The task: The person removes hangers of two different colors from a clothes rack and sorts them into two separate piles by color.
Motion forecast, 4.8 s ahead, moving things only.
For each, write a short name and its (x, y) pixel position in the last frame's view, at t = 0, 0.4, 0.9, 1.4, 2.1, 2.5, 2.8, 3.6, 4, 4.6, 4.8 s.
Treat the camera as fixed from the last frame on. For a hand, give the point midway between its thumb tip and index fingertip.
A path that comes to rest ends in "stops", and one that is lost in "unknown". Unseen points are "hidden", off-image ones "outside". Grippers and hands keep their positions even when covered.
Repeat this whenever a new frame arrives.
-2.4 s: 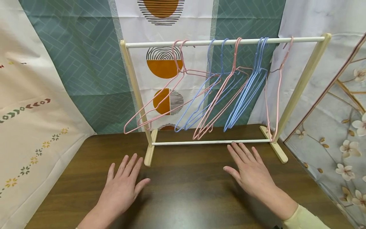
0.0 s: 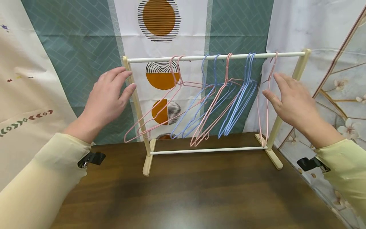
pink wire hanger: (264, 109) (264, 109) (268, 109) (275, 108) (284, 107) (287, 104) (294, 120) (276, 171) (259, 170) (203, 189) (186, 193)
left hand: (131, 80) (136, 57) (140, 56) (138, 59) stops
right hand: (271, 80) (267, 82) (268, 85) (271, 82) (280, 79) (285, 75) (292, 88) (271, 146) (252, 157) (207, 169) (192, 172)

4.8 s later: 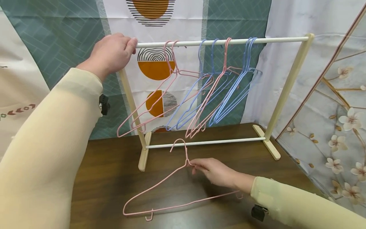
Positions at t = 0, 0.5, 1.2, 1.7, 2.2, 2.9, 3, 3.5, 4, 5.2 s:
pink wire hanger: (185, 189) (165, 194) (159, 195) (158, 192) (157, 189) stops
blue wire hanger: (239, 95) (239, 95) (239, 95) (239, 95) (239, 95) (239, 95) (239, 95) (239, 95) (237, 97) (256, 95)
right hand: (190, 166) (171, 173) (167, 177) (166, 174) (165, 170) (188, 142) (202, 125) (244, 82) (239, 79) (255, 74)

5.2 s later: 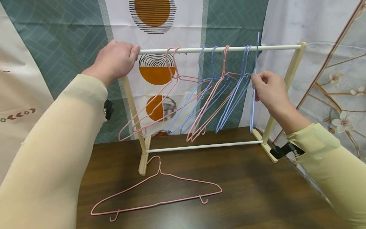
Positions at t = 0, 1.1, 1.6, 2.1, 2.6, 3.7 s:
blue wire hanger: (254, 99) (273, 122) (282, 131) (270, 143) (266, 168) (258, 185)
right hand: (252, 80) (280, 113) (295, 118) (286, 129) (268, 148) (258, 167)

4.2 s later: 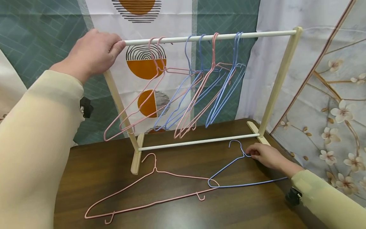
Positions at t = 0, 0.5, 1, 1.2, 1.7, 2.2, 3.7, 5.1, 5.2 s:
pink wire hanger: (154, 190) (154, 190) (154, 190) (154, 190) (146, 192) stops
blue wire hanger: (229, 92) (229, 92) (229, 92) (229, 92) (229, 92) (229, 92) (214, 93) (249, 100) (253, 104)

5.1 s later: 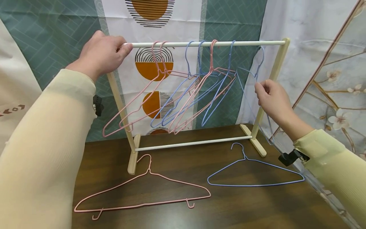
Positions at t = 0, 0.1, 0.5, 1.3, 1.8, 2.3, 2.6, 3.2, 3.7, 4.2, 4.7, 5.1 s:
blue wire hanger: (255, 104) (258, 107) (267, 113) (268, 127) (266, 149) (257, 164) (254, 170) (255, 174) stops
blue notched wire hanger: (220, 96) (220, 96) (220, 96) (220, 96) (220, 96) (220, 96) (220, 96) (220, 96) (220, 96) (220, 96) (221, 96) (228, 100)
right hand: (256, 88) (258, 91) (269, 98) (278, 116) (268, 137) (259, 151) (256, 154) (254, 140) (243, 86) (228, 67) (223, 70) (228, 67)

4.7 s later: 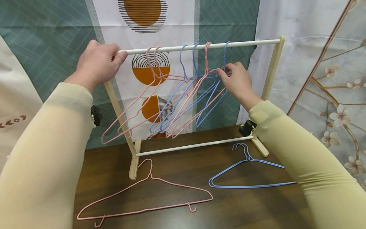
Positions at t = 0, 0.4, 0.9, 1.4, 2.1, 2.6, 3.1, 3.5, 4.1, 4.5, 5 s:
blue notched wire hanger: (217, 98) (225, 101) (248, 96) (260, 94) (272, 114) (271, 136) (257, 139) (250, 150) (256, 168) (255, 171) (253, 173)
right hand: (219, 72) (223, 68) (238, 60) (248, 58) (261, 82) (258, 108) (246, 120) (245, 130) (250, 146) (248, 151) (243, 146)

